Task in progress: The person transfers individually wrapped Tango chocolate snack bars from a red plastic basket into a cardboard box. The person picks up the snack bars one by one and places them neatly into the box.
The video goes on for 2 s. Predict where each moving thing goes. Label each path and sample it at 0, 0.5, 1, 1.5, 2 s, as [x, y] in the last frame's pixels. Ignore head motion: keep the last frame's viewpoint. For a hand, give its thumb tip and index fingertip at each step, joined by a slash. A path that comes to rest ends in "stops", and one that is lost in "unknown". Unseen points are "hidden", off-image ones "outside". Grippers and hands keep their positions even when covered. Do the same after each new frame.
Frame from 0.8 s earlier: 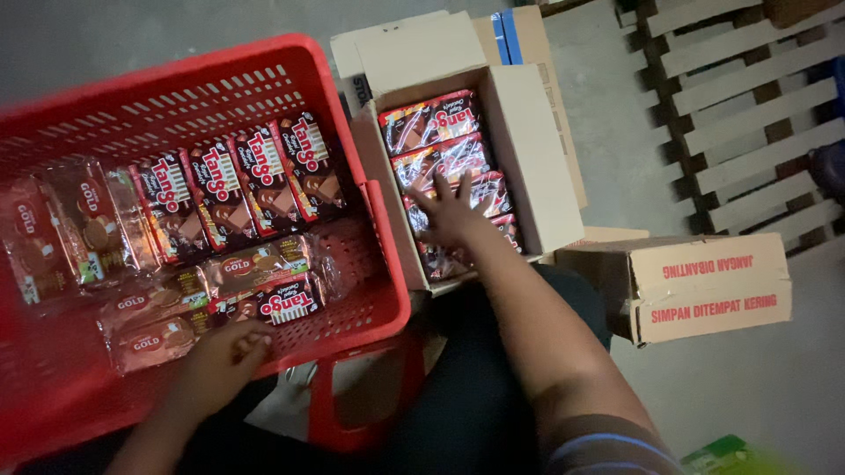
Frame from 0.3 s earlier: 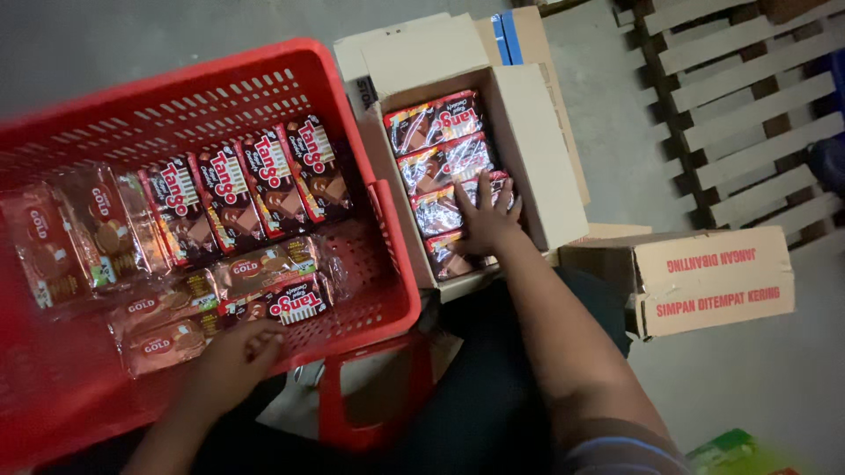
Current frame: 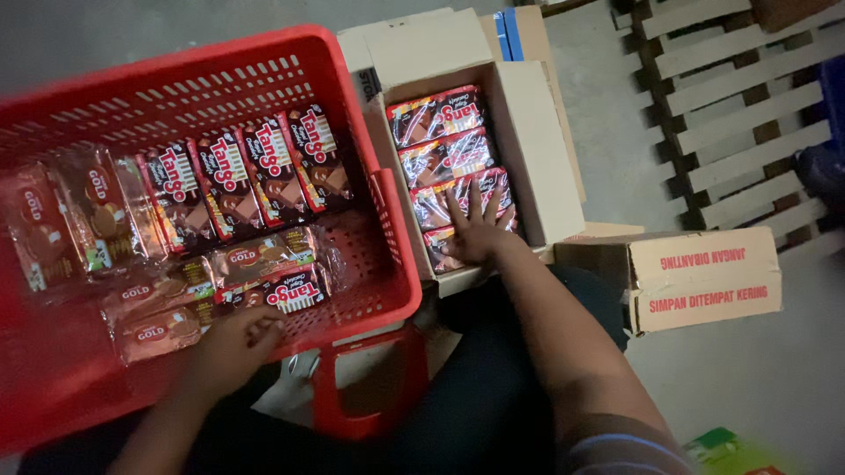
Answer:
red plastic basket: [195, 224] [195, 224] [174, 238] [187, 228] [168, 251]
left hand: [279, 334]/[287, 329] [282, 333]/[288, 333] [286, 334]/[292, 328] [292, 301]/[301, 295] [310, 202]/[327, 205]
right hand: [446, 251]/[450, 196] [443, 259]/[458, 200] [389, 204]/[394, 169] [371, 195]/[382, 171] [363, 193]/[364, 175]

